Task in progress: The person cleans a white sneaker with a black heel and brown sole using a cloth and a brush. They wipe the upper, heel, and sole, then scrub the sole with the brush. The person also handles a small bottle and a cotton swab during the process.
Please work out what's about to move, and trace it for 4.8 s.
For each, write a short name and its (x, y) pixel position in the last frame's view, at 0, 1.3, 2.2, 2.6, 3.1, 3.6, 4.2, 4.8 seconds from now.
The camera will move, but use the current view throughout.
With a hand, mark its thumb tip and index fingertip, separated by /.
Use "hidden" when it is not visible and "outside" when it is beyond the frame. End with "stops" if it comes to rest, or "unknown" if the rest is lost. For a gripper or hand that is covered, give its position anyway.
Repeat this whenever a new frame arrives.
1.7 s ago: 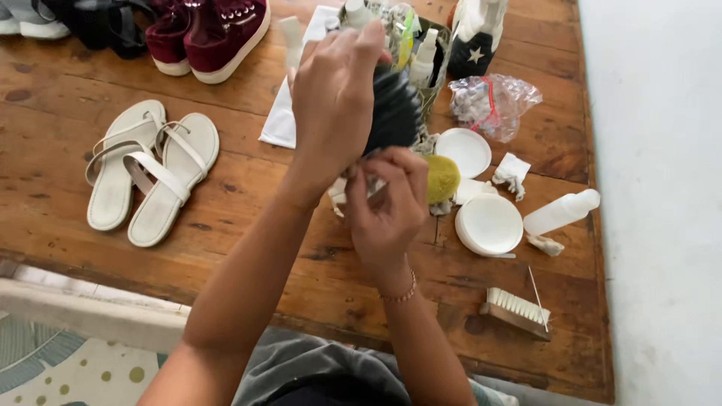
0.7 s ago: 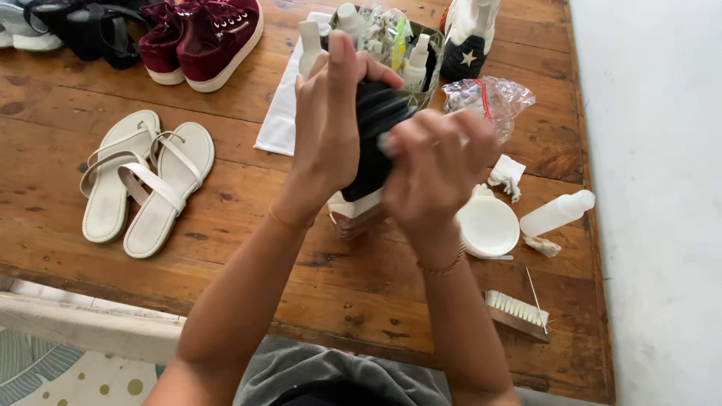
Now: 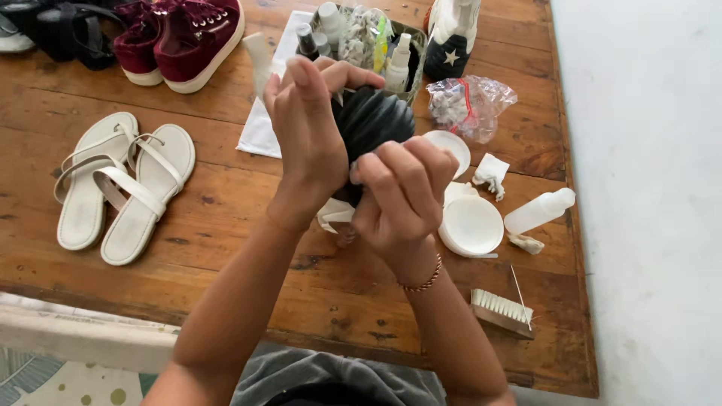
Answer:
white sneaker with black heel and brown sole: (361, 133) (323, 166) (292, 163) (311, 181) (299, 195) (291, 189) (289, 179) (286, 178)
small crumpled cleaning cloth: (355, 173) (375, 158) (343, 201) (364, 221) (377, 229) (332, 236) (343, 245) (330, 233)
left hand: (298, 70)/(385, 92) (296, 100)/(340, 134) (263, 118)/(301, 146) (294, 168)/(326, 182) (276, 181)/(311, 197) (255, 177)/(295, 189) (245, 159)/(281, 175) (240, 165)/(278, 172)
right hand: (388, 166)/(360, 170) (379, 133)/(375, 148) (327, 203)/(342, 195) (361, 228)/(370, 222) (393, 216)/(388, 215) (345, 231)/(352, 223) (349, 236)/(349, 211) (345, 215)/(340, 208)

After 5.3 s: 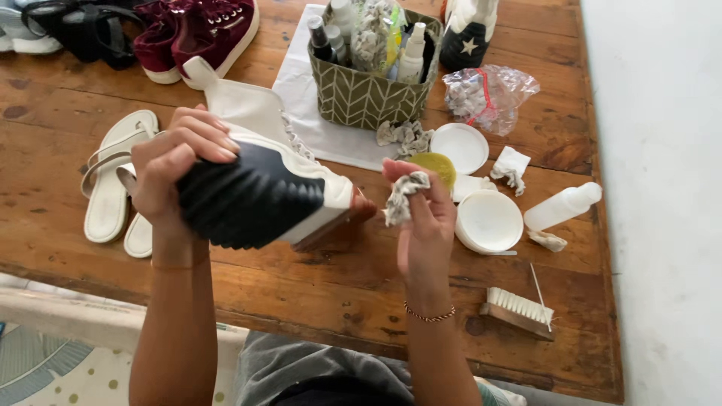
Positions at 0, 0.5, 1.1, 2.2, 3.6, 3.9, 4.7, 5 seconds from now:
white sneaker with black heel and brown sole: (262, 175) (254, 181) (279, 190) (321, 238) stops
small crumpled cleaning cloth: (404, 196) (373, 206) (384, 185) (451, 292) (452, 307) (460, 307) (440, 289) (444, 293)
left hand: (187, 156)/(229, 161) (165, 154)/(209, 156) (231, 140)/(262, 147) (312, 338)/(328, 333) (436, 334)/(442, 337) (439, 320)/(437, 286) (434, 301)/(426, 287) (435, 309)/(436, 274)
right hand: (406, 182)/(398, 167) (377, 199)/(379, 170) (389, 185)/(384, 167) (448, 293)/(463, 299) (467, 305)/(473, 298) (470, 306)/(485, 306) (460, 307)/(457, 285) (446, 309)/(448, 298)

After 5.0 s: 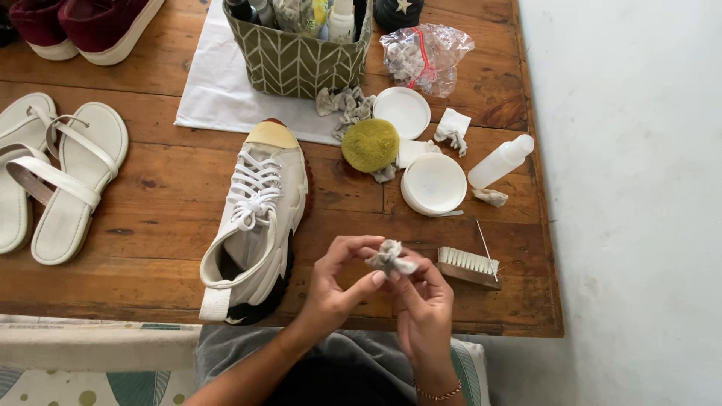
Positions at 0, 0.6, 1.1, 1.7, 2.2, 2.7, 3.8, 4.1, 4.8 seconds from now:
small crumpled cleaning cloth: (390, 258) (399, 263) (391, 264) (394, 269) (395, 288) (399, 283) (416, 237) (409, 236) (407, 235)
small translucent white bottle: (501, 161) (501, 161) (501, 161) (501, 161) (501, 161) (501, 161) (459, 186) (458, 186) (506, 145)
left hand: (381, 274)/(381, 240) (382, 265)/(389, 259) (391, 281)/(386, 269) (392, 280)/(379, 274) (394, 283)/(392, 269) (395, 274)/(394, 274) (400, 221)/(402, 211) (392, 220)/(395, 209) (390, 227)/(387, 207)
right hand: (394, 273)/(395, 262) (406, 273)/(406, 264) (397, 277)/(395, 273) (390, 289)/(398, 275) (407, 283)/(421, 273) (408, 270)/(422, 258) (461, 205)/(427, 197) (456, 208)/(422, 203) (492, 153)/(552, 122)

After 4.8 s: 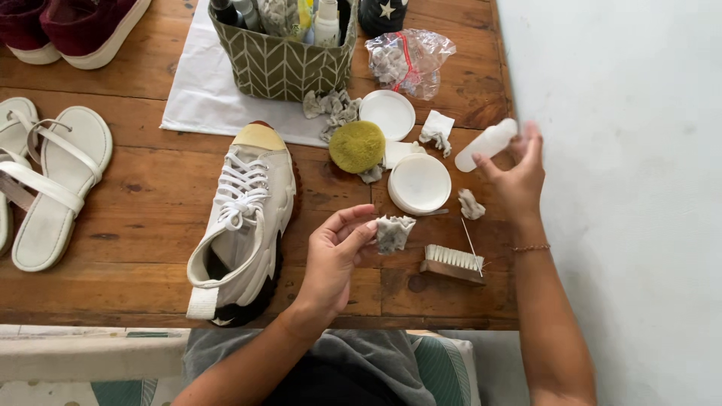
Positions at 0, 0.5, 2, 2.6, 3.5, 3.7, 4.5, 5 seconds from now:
white sneaker with black heel and brown sole: (244, 222) (244, 222) (225, 273) (222, 279) (228, 268) (229, 270) (227, 265) (269, 257)
small crumpled cleaning cloth: (393, 233) (387, 237) (354, 215) (291, 207) (307, 267) (285, 255) (309, 259) (393, 199)
left hand: (376, 226)/(372, 207) (374, 268)/(378, 248) (159, 289)/(205, 280) (162, 284)/(208, 279) (150, 290)/(196, 285) (156, 293)/(199, 283) (146, 288)/(194, 283) (181, 298)/(226, 285)
right hand: (473, 154)/(528, 123) (398, 235)/(393, 226) (374, 234)/(383, 213) (318, 212)/(324, 191) (311, 288)/(305, 268) (283, 287)/(273, 269) (309, 283)/(302, 271) (404, 206)/(398, 194)

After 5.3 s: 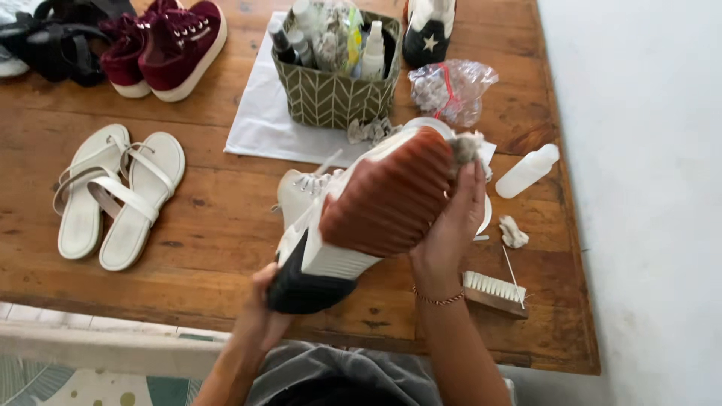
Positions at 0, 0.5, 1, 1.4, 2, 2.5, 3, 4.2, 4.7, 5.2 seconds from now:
white sneaker with black heel and brown sole: (355, 220) (330, 216) (294, 234) (292, 214) (277, 223) (298, 220) (305, 223) (317, 201) (307, 189) (306, 208)
small crumpled cleaning cloth: (466, 148) (384, 144) (367, 206) (324, 222) (387, 166) (344, 202) (370, 163) (353, 191) (323, 215) (424, 187)
left hand: (277, 269)/(303, 258) (255, 253)/(224, 198) (318, 169)/(315, 160) (240, 120)/(357, 164) (182, 111)/(297, 158) (241, 115)/(335, 161) (230, 106)/(328, 157) (259, 75)/(339, 129) (245, 71)/(327, 125) (265, 84)/(332, 144)
right hand: (468, 167)/(469, 154) (406, 161)/(402, 140) (369, 223)/(368, 217) (324, 232)/(329, 227) (405, 167)/(393, 171) (364, 207)/(348, 208) (391, 157)/(372, 162) (360, 201)/(355, 194) (338, 236)/(313, 225) (388, 189)/(388, 191)

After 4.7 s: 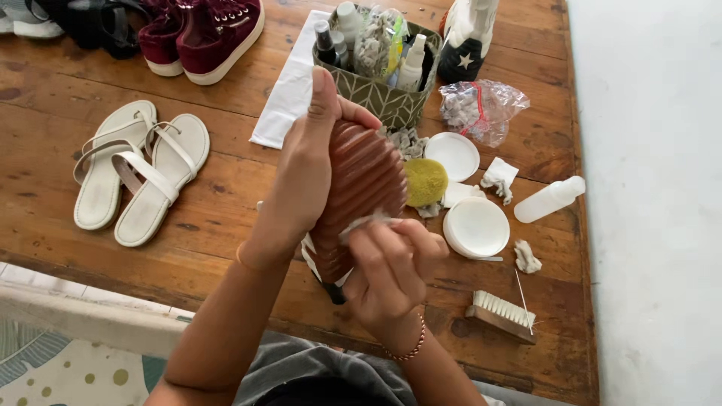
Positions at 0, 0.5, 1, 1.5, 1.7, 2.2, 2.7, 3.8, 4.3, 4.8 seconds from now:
white sneaker with black heel and brown sole: (355, 197) (351, 216) (355, 209) (365, 207) (366, 197) (359, 194) (358, 213) (355, 219) (348, 210) (354, 211)
small crumpled cleaning cloth: (363, 223) (458, 206) (404, 202) (391, 208) (351, 237) (355, 239) (406, 208) (352, 250) (396, 214) (394, 215)
left hand: (319, 76)/(379, 135) (338, 91)/(380, 154) (346, 76)/(381, 145) (353, 74)/(384, 133) (346, 73)/(379, 132) (342, 78)/(371, 126) (354, 82)/(377, 135) (361, 97)/(373, 141) (346, 91)/(362, 138) (367, 94)/(370, 137)
right hand: (377, 247)/(350, 232) (422, 203)/(420, 205) (408, 211)/(405, 203) (412, 221)/(387, 218) (372, 259)/(343, 245) (348, 273)/(338, 255) (420, 222)/(404, 215) (388, 266)/(365, 244) (399, 222)/(401, 216) (403, 222)/(392, 230)

